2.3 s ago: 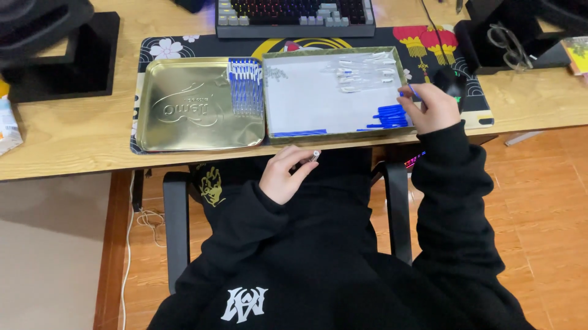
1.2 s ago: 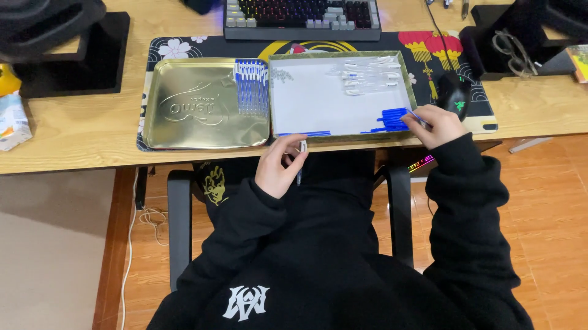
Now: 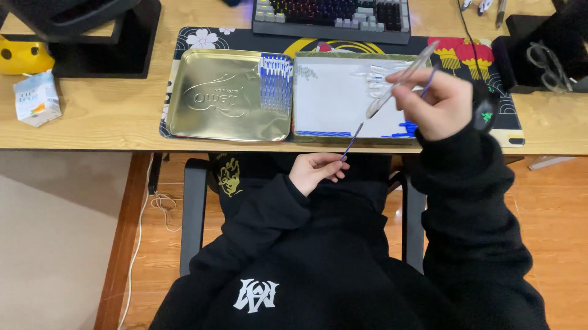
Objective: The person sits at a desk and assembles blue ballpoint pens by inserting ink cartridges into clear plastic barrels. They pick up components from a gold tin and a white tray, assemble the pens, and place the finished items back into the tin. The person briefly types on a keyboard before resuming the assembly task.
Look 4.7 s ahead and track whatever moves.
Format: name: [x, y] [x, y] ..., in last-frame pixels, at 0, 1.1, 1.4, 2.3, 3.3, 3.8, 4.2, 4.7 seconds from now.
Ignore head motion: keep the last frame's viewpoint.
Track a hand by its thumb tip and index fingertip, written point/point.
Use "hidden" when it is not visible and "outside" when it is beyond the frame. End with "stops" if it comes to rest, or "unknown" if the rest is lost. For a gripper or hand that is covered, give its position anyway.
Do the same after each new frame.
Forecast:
blue ink refill: [429, 81] [406, 66] [407, 67] [356, 86] [319, 118] [321, 115] [322, 115] [331, 112]
clear pen barrel: [401, 80] [389, 82] [386, 83] hidden hidden hidden hidden hidden
blue ink refill: [352, 143] [344, 133] [344, 131] [352, 144] [354, 145] [351, 141] [346, 138] [318, 127]
left hand: [340, 165]/[343, 156] [334, 158]/[338, 152] [332, 157]/[337, 151] [341, 166]/[343, 161] [340, 167]/[343, 161] [338, 164]/[341, 158] [336, 162]/[339, 155] [323, 149]/[324, 141]
right hand: [392, 85]/[393, 73] [395, 80]/[401, 78] [397, 85]/[402, 79] [339, 97]/[338, 89] [313, 135]/[312, 130] [315, 124]/[314, 122] [318, 125]/[317, 125] [321, 120]/[309, 123]

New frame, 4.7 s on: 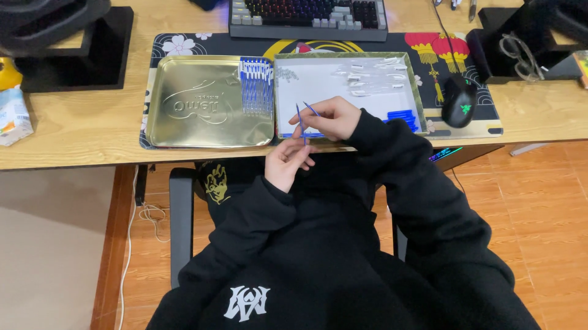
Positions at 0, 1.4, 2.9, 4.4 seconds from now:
blue ink refill: [312, 110] [331, 104] [310, 119] [364, 141]
blue ink refill: [301, 126] [329, 110] hidden hidden
left hand: [307, 148]/[308, 139] [331, 160]/[334, 160] [312, 173]/[317, 173] [317, 159]/[318, 149]
right hand: [303, 119]/[291, 122] [331, 121]/[340, 119] [304, 129]/[306, 127] [350, 139]/[347, 123]

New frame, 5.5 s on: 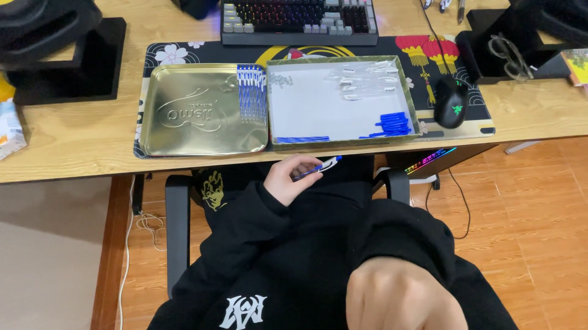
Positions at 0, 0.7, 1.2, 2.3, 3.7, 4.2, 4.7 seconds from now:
blue ink refill: hidden [408, 320] [341, 176] [350, 162] [414, 128] stops
clear pen barrel: [316, 169] [315, 161] [301, 157] [303, 163] [320, 166] [319, 165] [315, 160]
blue pen plunger: [339, 158] [328, 150] [283, 141] [282, 151] [392, 125] [393, 127] hidden
left hand: [320, 176]/[321, 164] [314, 167]/[317, 159] [305, 163]/[303, 151] [306, 163]/[303, 155] [320, 171]/[322, 165] [319, 172]/[321, 162] [315, 169]/[316, 152]
right hand: outside/[432, 319] outside/[422, 327] [319, 165]/[310, 163] [331, 154]/[313, 154] [401, 126]/[400, 120] [400, 131]/[398, 118] [399, 135]/[398, 127]

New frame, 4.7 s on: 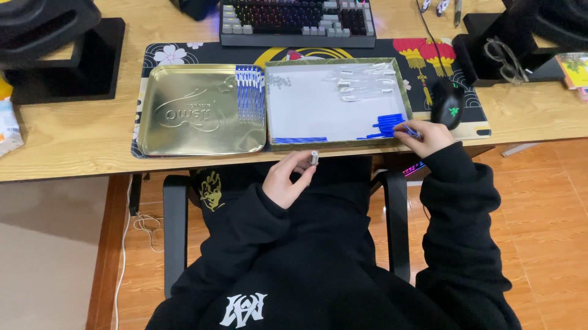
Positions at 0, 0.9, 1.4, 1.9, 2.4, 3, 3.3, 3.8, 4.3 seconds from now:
blue ink refill: [413, 132] [359, 166] [350, 130] [480, 43] [408, 34] [369, 55] [343, 85] [312, 58] [304, 57]
clear pen barrel: [313, 159] [324, 159] [316, 128] [419, 28] [388, 42] [366, 70] hidden hidden hidden
blue ink refill: hidden hidden [309, 157] [311, 137] [308, 132] [305, 130] [305, 129] [312, 133] [288, 115]
left hand: [314, 169]/[315, 152] [295, 153]/[297, 143] [309, 164]/[311, 162] [306, 162]/[311, 158] [304, 159]/[307, 159] [301, 157]/[305, 156] [298, 156]/[303, 154] [305, 159]/[309, 160] [289, 148]/[297, 147]
right hand: [396, 136]/[396, 127] [336, 168]/[330, 153] [311, 133]/[311, 123] [424, 29]/[416, 14] [388, 39]/[391, 42] [370, 61]/[373, 54] [321, 94]/[305, 87] [302, 70]/[306, 70] [289, 66]/[287, 78]

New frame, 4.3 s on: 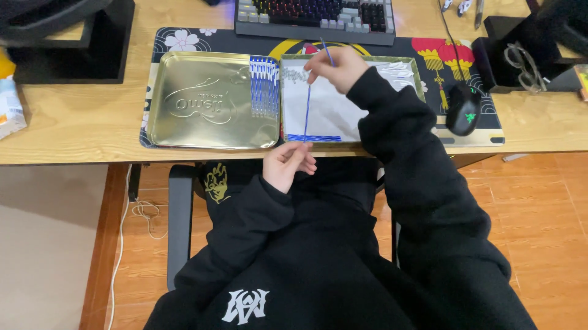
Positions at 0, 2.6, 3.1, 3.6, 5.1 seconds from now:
blue ink refill: [327, 52] hidden [441, 263] [422, 194] [346, 173]
clear pen barrel: hidden [253, 87] [249, 86] [273, 98] [311, 153]
blue pen plunger: hidden hidden hidden [283, 66] [288, 128]
left hand: [305, 147]/[313, 146] [255, 98]/[252, 92] [252, 104]/[244, 109] [267, 127]/[263, 119] [305, 145]/[303, 138]

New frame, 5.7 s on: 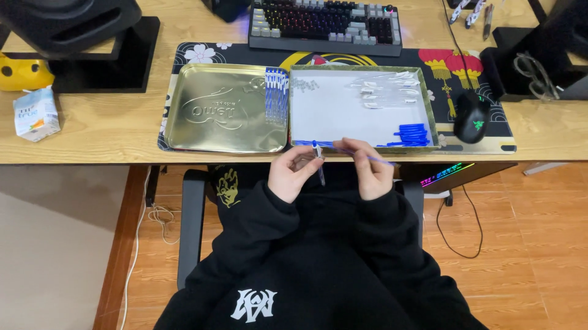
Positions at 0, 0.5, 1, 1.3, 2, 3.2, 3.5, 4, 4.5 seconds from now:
blue ink refill: [379, 160] [357, 164] [426, 131] [433, 140] [426, 147] [359, 146] [366, 102] [474, 41] [415, 86]
clear pen barrel: [320, 165] [330, 165] [334, 165] [338, 167] [335, 165] [340, 142] [345, 102] [428, 66] [394, 87]
blue ink refill: hidden hidden hidden hidden hidden hidden [325, 149] [313, 129] [316, 128]
blue pen plunger: [314, 143] [338, 159] [409, 127] [412, 132] hidden hidden hidden hidden hidden
left hand: [322, 161]/[317, 149] [334, 170]/[331, 159] [334, 170]/[334, 163] [336, 173]/[338, 165] [334, 170]/[335, 162] [319, 159]/[324, 160] [321, 162]/[326, 162] [311, 153]/[317, 158] [313, 154]/[317, 159]
right hand: [358, 148]/[342, 141] [334, 160]/[334, 155] [415, 123]/[414, 117] [425, 137]/[425, 131] [420, 146]/[419, 143] [338, 142]/[334, 138] [342, 100]/[340, 90] [447, 46]/[425, 35] [402, 94]/[406, 91]

